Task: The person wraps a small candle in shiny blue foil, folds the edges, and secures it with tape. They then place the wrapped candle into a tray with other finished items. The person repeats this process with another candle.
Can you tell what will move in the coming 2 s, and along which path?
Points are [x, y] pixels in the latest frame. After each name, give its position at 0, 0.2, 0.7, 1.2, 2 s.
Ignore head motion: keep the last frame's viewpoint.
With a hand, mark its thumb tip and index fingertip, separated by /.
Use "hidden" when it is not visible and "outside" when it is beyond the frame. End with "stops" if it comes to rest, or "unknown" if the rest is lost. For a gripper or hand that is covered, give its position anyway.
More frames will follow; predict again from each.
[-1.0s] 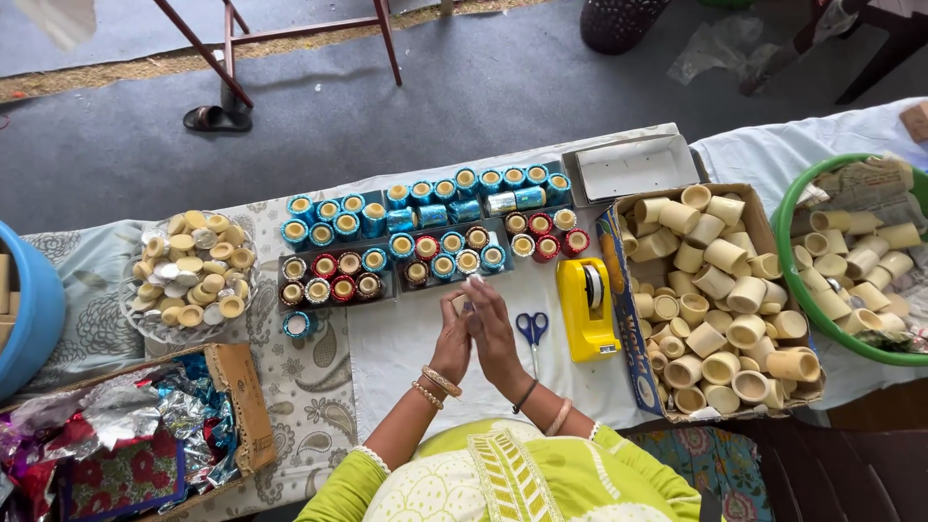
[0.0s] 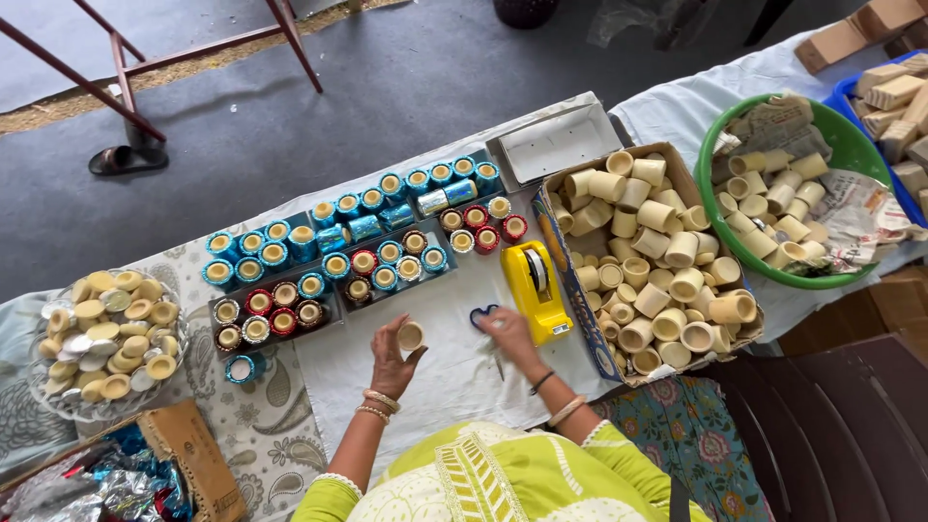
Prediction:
small silvery piece: [497, 323] [590, 284] [592, 265] [593, 249] [468, 332]
left hand: [426, 349]/[407, 314] [419, 352]/[412, 322] [416, 354]/[409, 323] [406, 352]/[405, 326] [455, 328]/[457, 304]
right hand: [479, 322]/[487, 331] [576, 274]/[577, 268] [595, 244]/[599, 239] [583, 259]/[587, 245] [453, 340]/[457, 319]

